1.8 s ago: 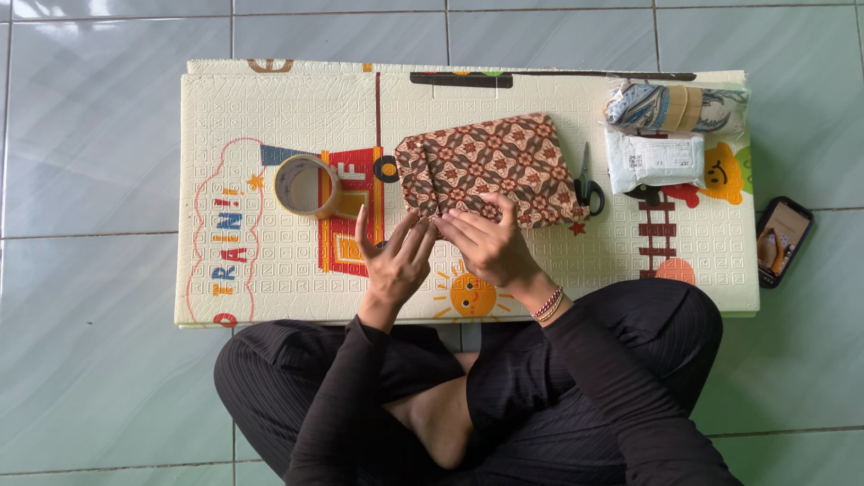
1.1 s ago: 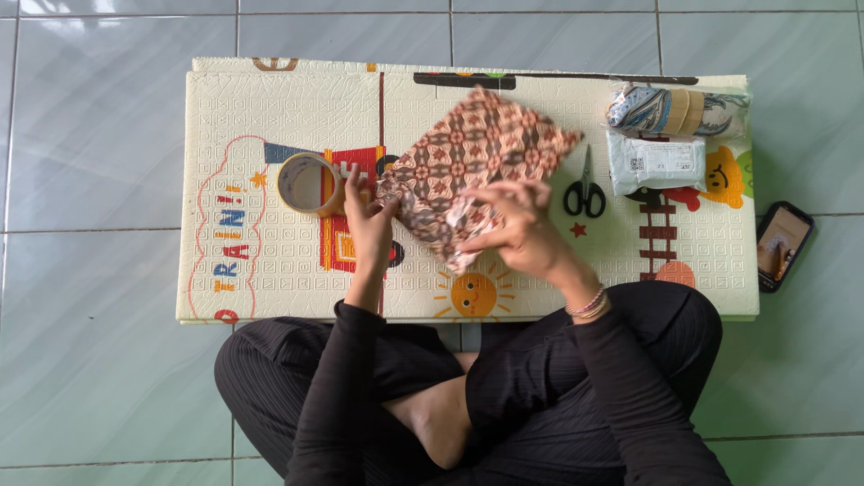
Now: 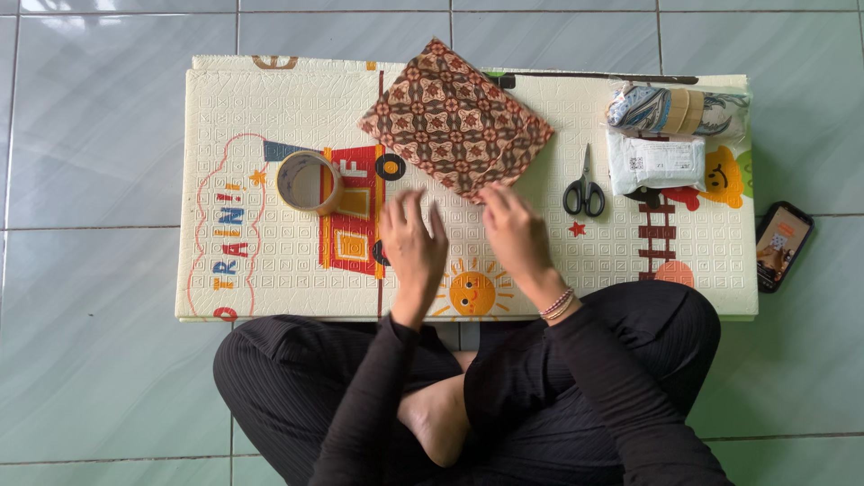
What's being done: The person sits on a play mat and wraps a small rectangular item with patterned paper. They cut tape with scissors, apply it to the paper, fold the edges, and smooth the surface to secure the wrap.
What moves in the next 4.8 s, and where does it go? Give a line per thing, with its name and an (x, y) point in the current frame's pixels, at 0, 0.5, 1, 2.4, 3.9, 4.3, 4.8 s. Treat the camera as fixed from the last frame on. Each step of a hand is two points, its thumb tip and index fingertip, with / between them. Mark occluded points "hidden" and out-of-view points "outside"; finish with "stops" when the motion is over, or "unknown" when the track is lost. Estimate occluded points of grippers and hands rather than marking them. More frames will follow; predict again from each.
brown batik-patterned wrapping paper package: (455, 123) (438, 155) (441, 166) stops
left hand: (432, 203)/(420, 189) (441, 217)/(448, 194) (435, 237)/(448, 211) (400, 218)/(383, 202) (412, 211)/(406, 195) (453, 234)/(476, 206) (454, 250)/(464, 211)
right hand: (485, 204)/(484, 190) (526, 195)/(521, 184) (522, 221)/(514, 216) (513, 208)/(523, 194) (518, 206)/(520, 193) (520, 209)/(520, 196) (501, 239)/(483, 217)

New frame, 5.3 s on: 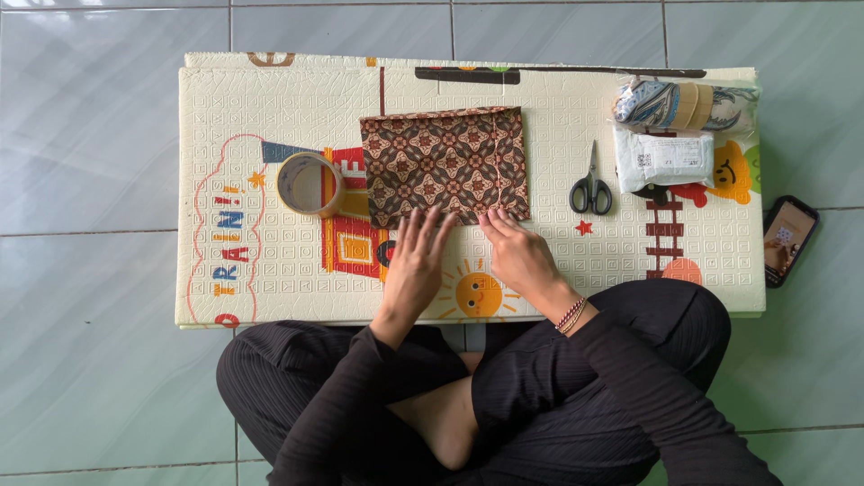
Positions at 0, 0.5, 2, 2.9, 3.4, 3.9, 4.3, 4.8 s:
left hand: (424, 253)/(447, 212) (445, 260)/(436, 216) (472, 223)/(475, 209) (494, 202)/(503, 191) (499, 199)/(507, 188) (491, 190)/(496, 179) (489, 189)/(493, 187) (484, 194)/(492, 180)
right hand: (502, 238)/(485, 219) (501, 239)/(486, 216) (505, 222)/(504, 210) (527, 196)/(511, 187) (532, 191)/(514, 185) (536, 185)/(522, 189) (521, 192)/(511, 179) (531, 189)/(512, 191)

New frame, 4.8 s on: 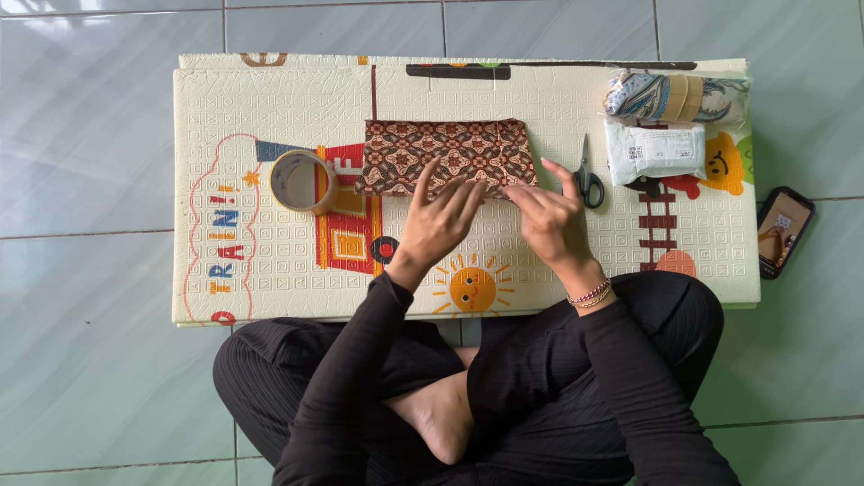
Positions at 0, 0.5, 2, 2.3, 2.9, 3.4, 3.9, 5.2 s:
brown batik-patterned wrapping paper package: (447, 158) (448, 161) (460, 166) (462, 169) (468, 175) (468, 179) (467, 180) (487, 183)
left hand: (476, 196)/(483, 181) (471, 196)/(477, 194) (453, 200)/(458, 201) (444, 206)/(455, 188) (443, 214)/(450, 203) (435, 212)/(439, 209) (429, 211)/(432, 209) (426, 220)/(429, 218)
right hand: (522, 190)/(504, 191) (499, 198)/(487, 193) (493, 198)/(480, 193) (493, 203)/(480, 202) (484, 208)/(467, 207) (476, 210)/(460, 206) (473, 215)/(462, 212) (471, 219)/(456, 218)

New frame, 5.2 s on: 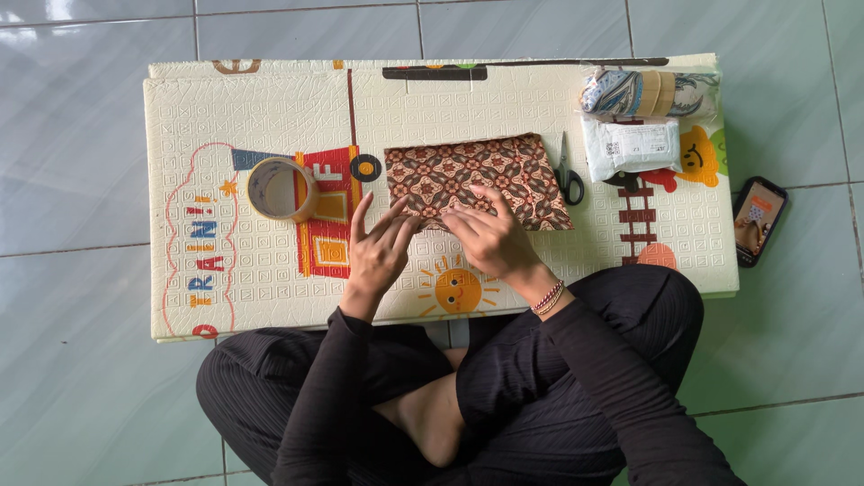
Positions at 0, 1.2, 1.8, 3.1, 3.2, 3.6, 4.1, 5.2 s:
brown batik-patterned wrapping paper package: (474, 182) (481, 183) (473, 180) (445, 184) (443, 183) (432, 176) (420, 165) (399, 169)
left hand: (414, 221)/(417, 218) (421, 223)/(432, 217) (404, 216)/(413, 213) (428, 219)/(438, 206) (426, 215)/(436, 204) (425, 209)/(437, 198) (414, 201)/(435, 193) (451, 202)/(460, 195)
right hand: (459, 219)/(444, 218) (456, 221)/(443, 217) (462, 216)/(449, 215) (454, 214)/(447, 214) (455, 217)/(447, 214) (468, 204)/(458, 204) (478, 200)/(469, 198) (484, 202)/(469, 196)

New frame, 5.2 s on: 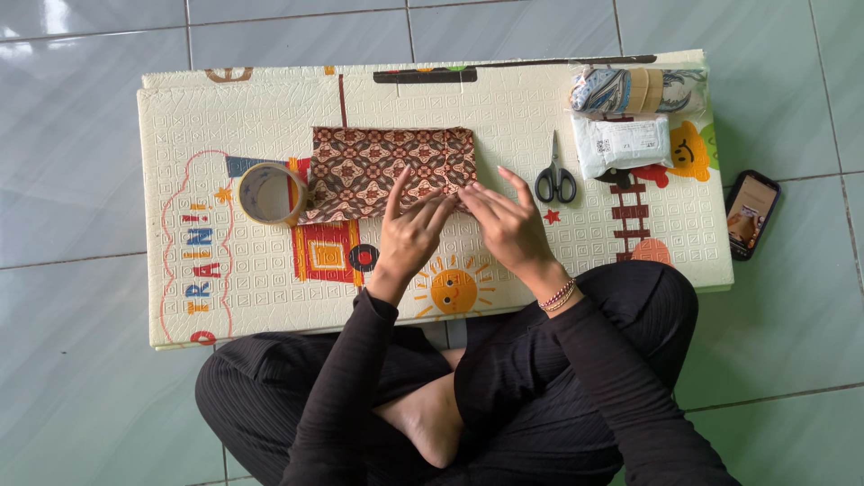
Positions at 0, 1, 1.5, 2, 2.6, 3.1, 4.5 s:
brown batik-patterned wrapping paper package: (391, 171) (415, 160) (419, 162) (422, 158) (418, 167) (426, 165) (450, 175)
left hand: (444, 203)/(452, 196) (410, 201)/(422, 192) (406, 206)/(411, 199) (388, 215)/(399, 194) (393, 209)/(399, 199) (397, 210)/(407, 195) (397, 218)/(404, 200)
right hand: (476, 203)/(461, 196) (488, 187)/(477, 191) (483, 195)/(468, 193) (473, 207)/(465, 196) (474, 200)/(463, 200) (473, 201)/(460, 202) (456, 210)/(443, 209)

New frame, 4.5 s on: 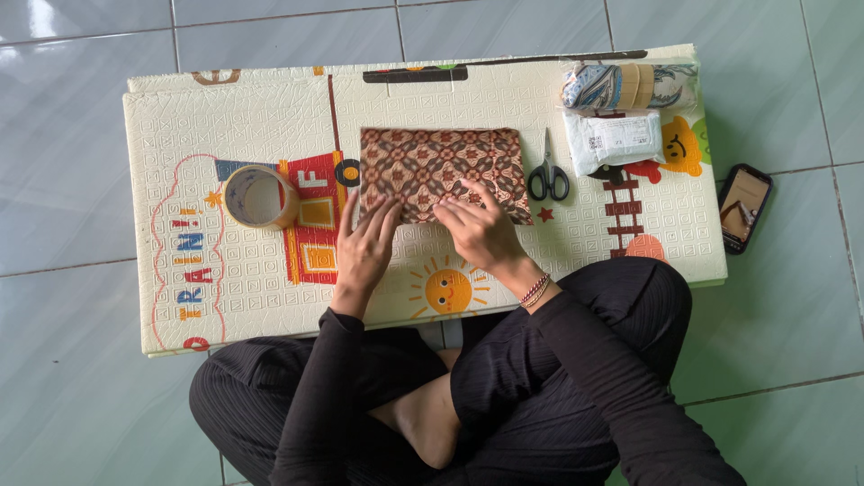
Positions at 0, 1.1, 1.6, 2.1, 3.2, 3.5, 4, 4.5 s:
brown batik-patterned wrapping paper package: (443, 175) (420, 169) (416, 164) (418, 164) (421, 154) (449, 159) (508, 135) (479, 148)
left hand: (391, 219)/(397, 201) (361, 223)/(370, 205) (349, 215)/(363, 210) (351, 220)/(363, 199) (418, 224)/(412, 222) (460, 236)/(468, 225) (462, 230)/(450, 209) (417, 206)/(409, 188)
right hand: (450, 210)/(436, 209) (460, 195)/(447, 190) (501, 191)/(474, 170) (507, 197)/(483, 167) (512, 164)/(537, 150) (494, 175)/(523, 157) (561, 133)/(570, 114) (461, 186)/(454, 181)

